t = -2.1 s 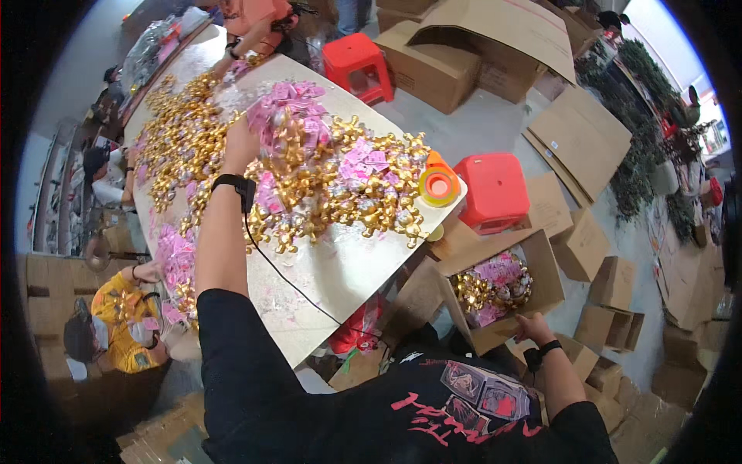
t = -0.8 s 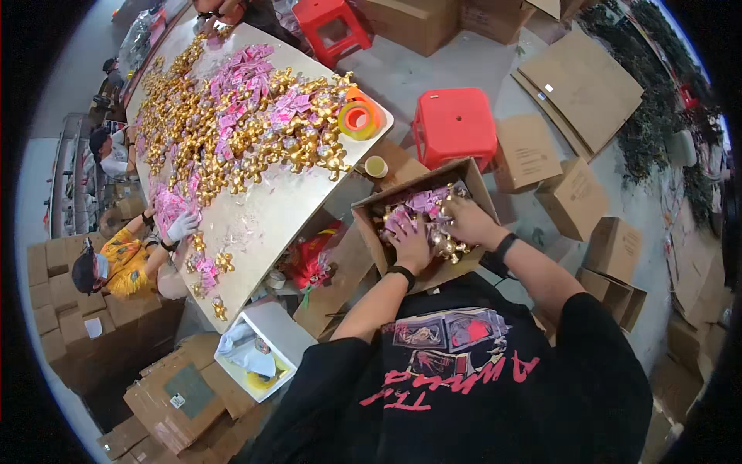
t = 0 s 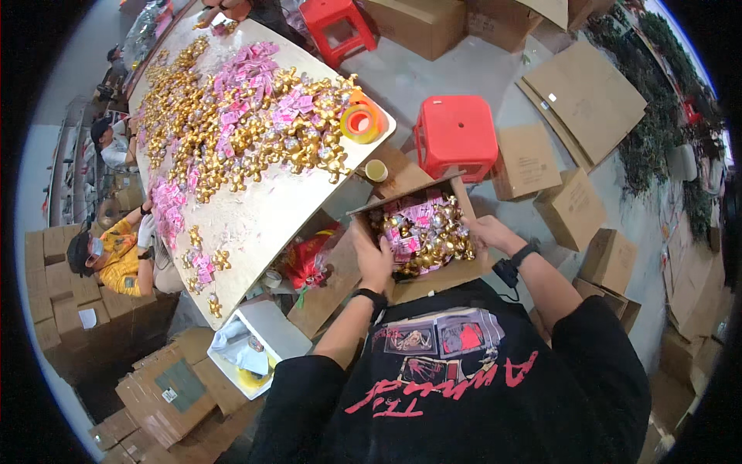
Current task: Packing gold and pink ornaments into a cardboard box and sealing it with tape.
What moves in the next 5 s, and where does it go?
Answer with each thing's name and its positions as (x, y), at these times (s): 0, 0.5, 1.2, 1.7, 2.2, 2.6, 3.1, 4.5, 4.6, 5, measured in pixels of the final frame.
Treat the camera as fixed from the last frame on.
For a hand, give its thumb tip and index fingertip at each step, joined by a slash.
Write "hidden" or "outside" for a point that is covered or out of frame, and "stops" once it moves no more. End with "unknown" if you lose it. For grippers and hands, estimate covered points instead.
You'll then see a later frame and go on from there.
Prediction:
orange tape dispenser: (362, 119) (362, 119) (362, 119) (362, 119) (362, 119) (362, 119) (362, 119) (377, 117) (389, 117) (449, 197)
left hand: (394, 237)/(357, 219) (437, 226)/(408, 207) (422, 258)/(396, 234) (421, 246)/(377, 215) (423, 232)/(395, 195) (424, 265)/(399, 215) (425, 265)/(405, 213) (426, 244)/(397, 214) stops
right hand: (466, 221)/(472, 234) (441, 237)/(446, 253) (465, 227)/(473, 213) (464, 209)/(485, 201) (465, 213)/(483, 205) (473, 218)/(484, 208) (437, 220)/(431, 175) (385, 115)/(401, 117) (399, 121)/(414, 124) (458, 194)/(456, 188)

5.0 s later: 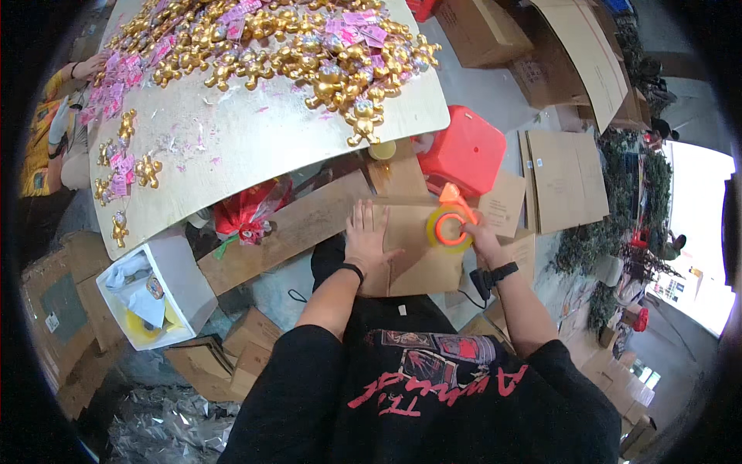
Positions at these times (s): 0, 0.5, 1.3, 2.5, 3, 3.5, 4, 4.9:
cardboard packing box: (412, 247) (411, 246) (406, 243) (413, 242) (414, 246) (417, 246) (420, 239) (438, 257)
orange tape dispenser: (451, 222) (430, 260) (417, 264) (384, 259) (498, 259) (468, 251) (464, 274) (400, 308)
left hand: (402, 251)/(386, 206) (393, 241)/(383, 213) (390, 249)/(396, 254) (359, 242)/(354, 234) (360, 239)/(353, 232) (366, 236)/(357, 234) (368, 223)/(363, 225) (376, 246)/(364, 256)
right hand: (461, 224)/(459, 216) (440, 272)/(444, 250) (435, 281)/(422, 243) (394, 275)/(382, 250) (508, 271)/(495, 249) (469, 257)/(470, 249) (460, 276)/(471, 261) (397, 328)/(410, 306)

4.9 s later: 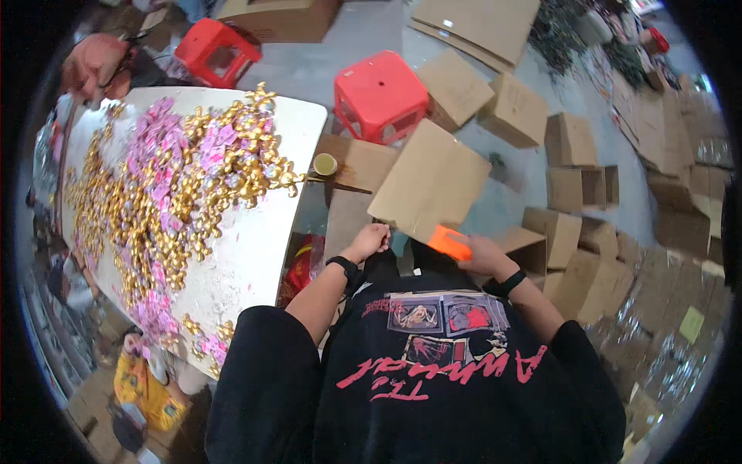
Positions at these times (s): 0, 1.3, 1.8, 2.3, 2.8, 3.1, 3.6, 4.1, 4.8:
cardboard packing box: (429, 182) (429, 182) (429, 182) (429, 182) (429, 182) (429, 182) (429, 182) (426, 200) (427, 182)
orange tape dispenser: (451, 244) (447, 268) (459, 266) (469, 278) (473, 285) (470, 275) (446, 256) (437, 267) (469, 199)
left hand: (388, 224)/(388, 238) (360, 205)/(362, 207) (358, 196)/(358, 200) (349, 187)/(360, 206) (357, 197)/(355, 204) (354, 202)/(346, 206) (357, 204)/(352, 205) (356, 217)/(357, 225) (403, 219)/(408, 238)
right hand: (459, 261)/(453, 236) (456, 290)/(446, 263) (465, 285)/(460, 259) (473, 299)/(469, 273) (482, 305)/(474, 278) (477, 294)/(470, 269) (457, 271)/(447, 252) (441, 273)/(442, 265) (428, 245)/(435, 238)

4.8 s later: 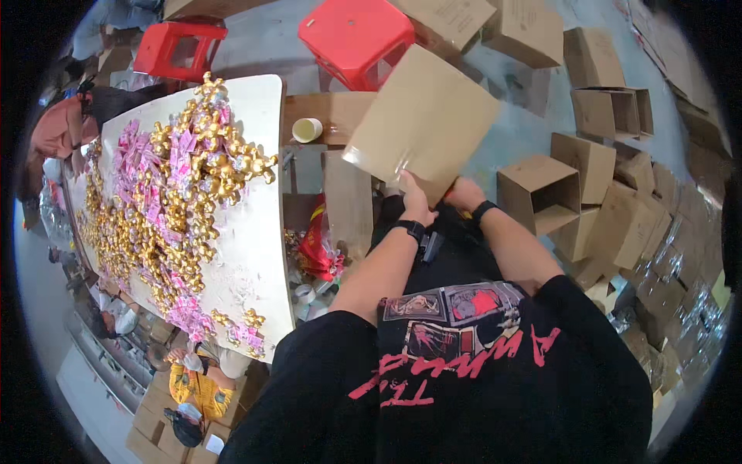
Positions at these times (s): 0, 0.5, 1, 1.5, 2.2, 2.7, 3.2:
cardboard packing box: (422, 123) (417, 116) (421, 129) (419, 130) (419, 130) (419, 130) (404, 148)
orange tape dispenser: (476, 138) (491, 67) (451, 203) (428, 202) (494, 217) (478, 186) hidden
left hand: (403, 170)/(416, 187) (391, 160)/(396, 158) (369, 105)/(370, 104) (401, 174)/(412, 190) (349, 193)/(357, 195) (357, 170)/(353, 173) (424, 170)/(405, 192)
right hand: (437, 195)/(445, 185) (508, 72)/(498, 70) (459, 193)/(460, 195) (443, 229)/(439, 189) (506, 237)/(491, 203) (481, 206)/(478, 185) (457, 195)/(453, 175)

